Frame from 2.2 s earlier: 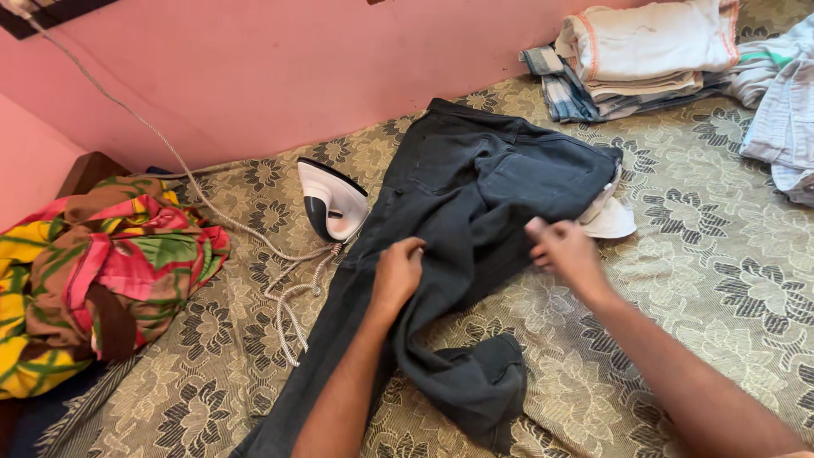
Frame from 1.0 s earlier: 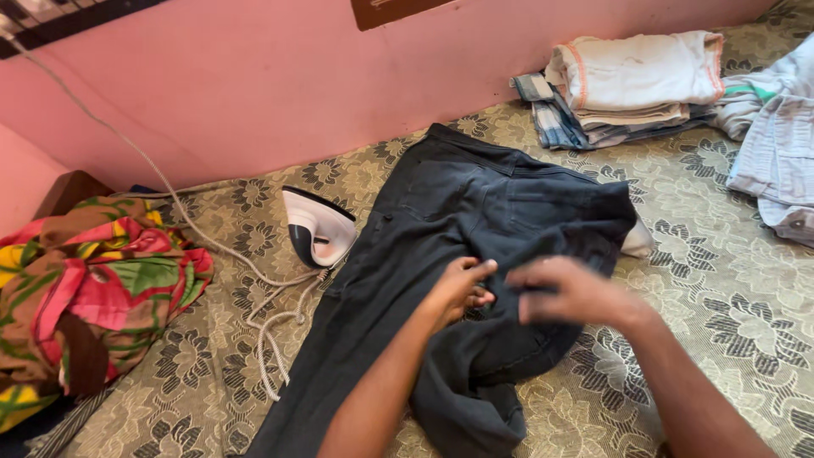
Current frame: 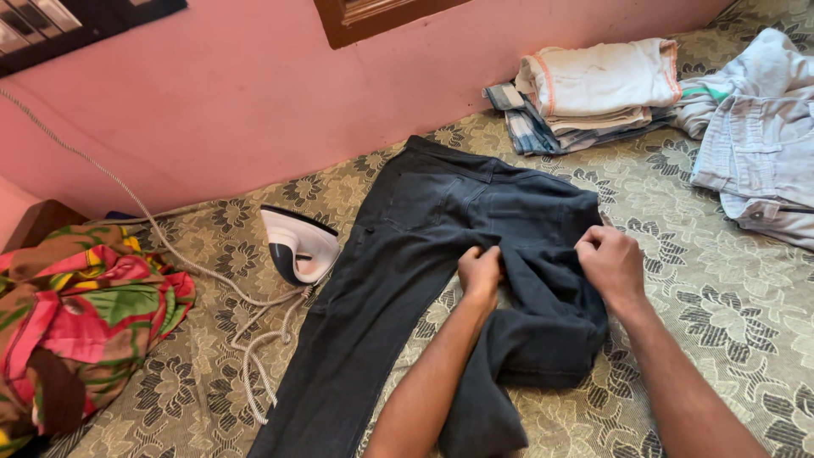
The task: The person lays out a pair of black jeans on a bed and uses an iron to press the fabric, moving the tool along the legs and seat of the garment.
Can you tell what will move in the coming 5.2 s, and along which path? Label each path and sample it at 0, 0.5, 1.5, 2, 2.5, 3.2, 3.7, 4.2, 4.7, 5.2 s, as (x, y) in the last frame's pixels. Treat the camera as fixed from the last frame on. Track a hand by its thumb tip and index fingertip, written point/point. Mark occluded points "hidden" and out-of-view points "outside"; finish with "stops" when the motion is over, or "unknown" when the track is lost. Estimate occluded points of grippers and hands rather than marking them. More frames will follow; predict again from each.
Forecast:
black jeans: (473, 235) (481, 239) (509, 265) (533, 266) (571, 250) (574, 217) (570, 225) (556, 278) (563, 275) (574, 261)
left hand: (498, 249)/(499, 257) (493, 249)/(497, 250) (540, 301)/(532, 296) (546, 290)/(529, 293) (584, 198)/(584, 178) (604, 143)/(614, 131) (566, 227)/(561, 237) (577, 305)/(569, 306) (559, 291)/(566, 291) (603, 291)/(604, 286)
right hand: (584, 244)/(580, 243) (621, 242)/(623, 249) (590, 318)/(616, 284) (668, 282)/(668, 292) (646, 216)/(660, 215) (658, 179)/(679, 176) (674, 230)/(681, 235) (667, 326)/(669, 329) (712, 318)/(707, 317) (609, 272)/(630, 260)

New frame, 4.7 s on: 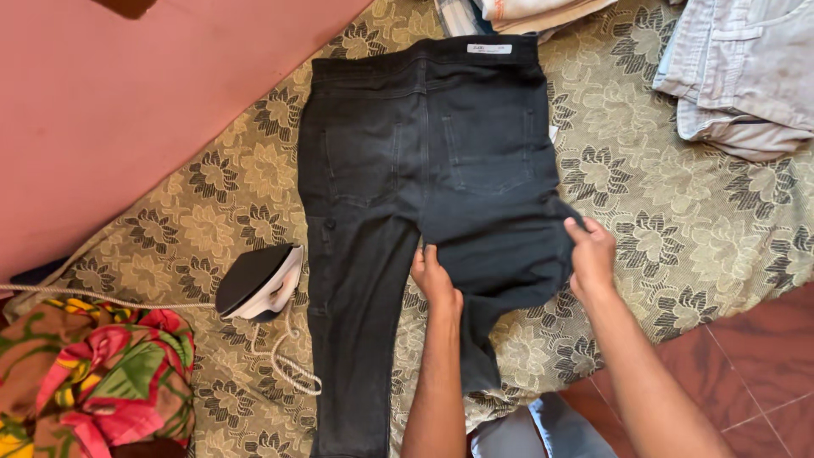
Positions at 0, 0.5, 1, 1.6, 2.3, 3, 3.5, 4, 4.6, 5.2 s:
black jeans: (430, 223) (434, 225) (433, 218) (431, 210) (428, 220) (429, 230) (425, 224) (424, 229) (434, 236) (438, 247)
left hand: (432, 244)/(438, 238) (470, 243)/(470, 228) (482, 255)/(441, 220) (411, 207)/(403, 200) (418, 233)/(415, 236) (414, 245)/(422, 244) (455, 284)/(444, 258) (458, 291)/(453, 279) (513, 359)/(497, 363) (511, 386)/(506, 389)
right hand: (561, 223)/(558, 217) (468, 247)/(485, 216) (478, 269)/(493, 273) (498, 339)/(499, 346) (512, 366)/(533, 352) (484, 205)/(485, 203) (494, 343)/(489, 348) (498, 337)/(504, 316) (520, 325)/(514, 323) (520, 374)/(517, 370)

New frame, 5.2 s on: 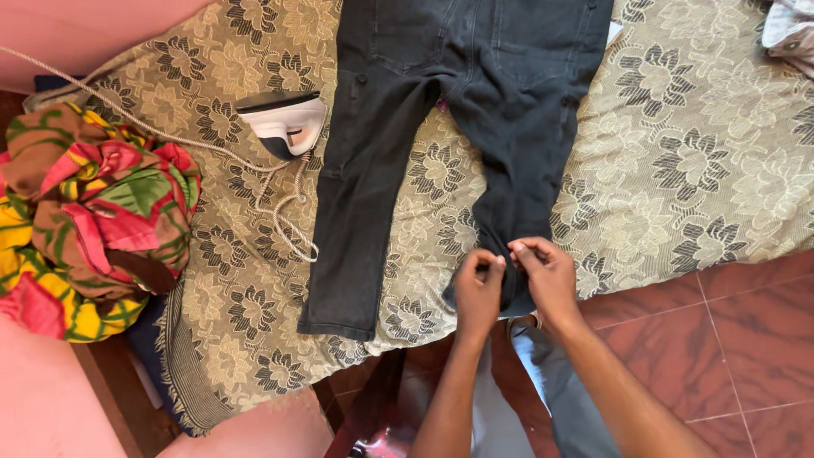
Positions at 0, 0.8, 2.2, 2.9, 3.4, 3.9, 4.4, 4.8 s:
black jeans: (460, 102) (458, 103) (451, 179) (464, 150) (463, 137) (441, 124) (457, 121) (457, 111)
left hand: (503, 256)/(497, 259) (476, 312)/(467, 284) (418, 414)/(424, 391) (444, 319)/(434, 308) (438, 303)/(434, 297) (431, 300)/(425, 290) (451, 211)/(448, 200) (462, 193)/(456, 194)
right hand: (513, 248)/(510, 246) (523, 269)/(536, 243) (496, 437)/(488, 421) (467, 441)/(472, 421) (461, 418)/(473, 411) (465, 196)/(470, 177) (475, 192)/(480, 184) (477, 195)/(470, 183)

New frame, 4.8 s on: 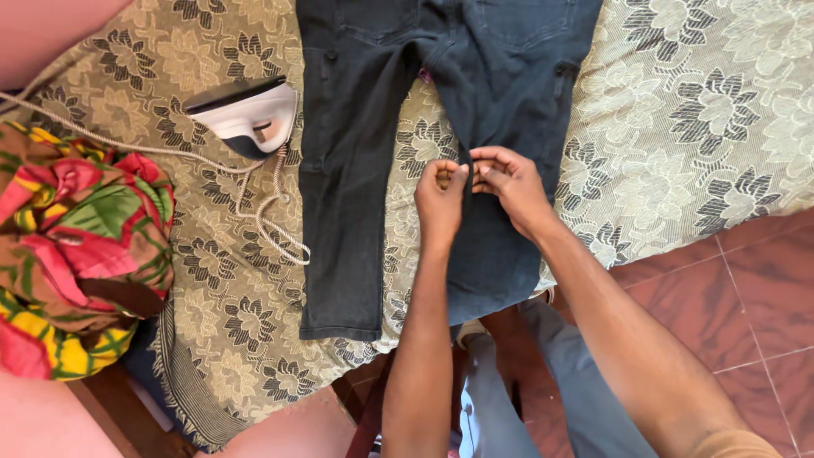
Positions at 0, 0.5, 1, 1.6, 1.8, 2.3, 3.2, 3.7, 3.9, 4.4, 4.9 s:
black jeans: (448, 74) (452, 71) (450, 82) (446, 84) (444, 80) (446, 95) (476, 2) outside outside (476, 31) (431, 90)
left hand: (464, 167)/(458, 169) (451, 164)/(447, 167) (435, 173)/(435, 164) (426, 159)/(429, 168) (429, 155)/(432, 167) (410, 88)/(409, 97) (461, 57)/(447, 41) (459, 118)/(456, 115) (474, 163)/(464, 135) (437, 240)/(436, 227) (390, 262)/(391, 264)
right hand: (481, 168)/(472, 155) (543, 151)/(601, 120) (571, 139)/(553, 138) (568, 133)/(563, 123) (578, 140)/(582, 131) (563, 72)/(577, 59) (565, 72)/(594, 52) (567, 128)/(574, 102) (538, 171)/(553, 145) (477, 269)/(483, 249) (368, 246)/(378, 235)

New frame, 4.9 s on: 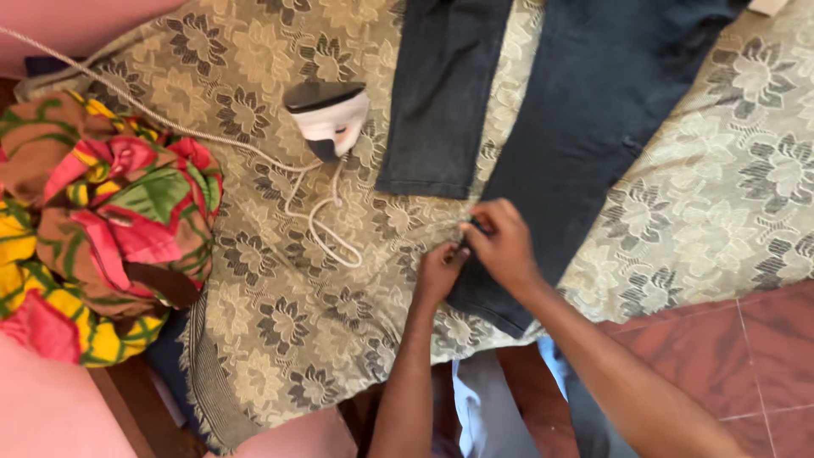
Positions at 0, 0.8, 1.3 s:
black jeans: (566, 64) (539, 80) (542, 59)
white and black corded iron: (327, 118) (439, 140) (474, 229)
left hand: (462, 244)/(459, 246) (445, 278)/(441, 270) (423, 247)/(425, 252)
right hand: (462, 224)/(473, 213) (434, 173)/(436, 171) (471, 240)/(475, 244)

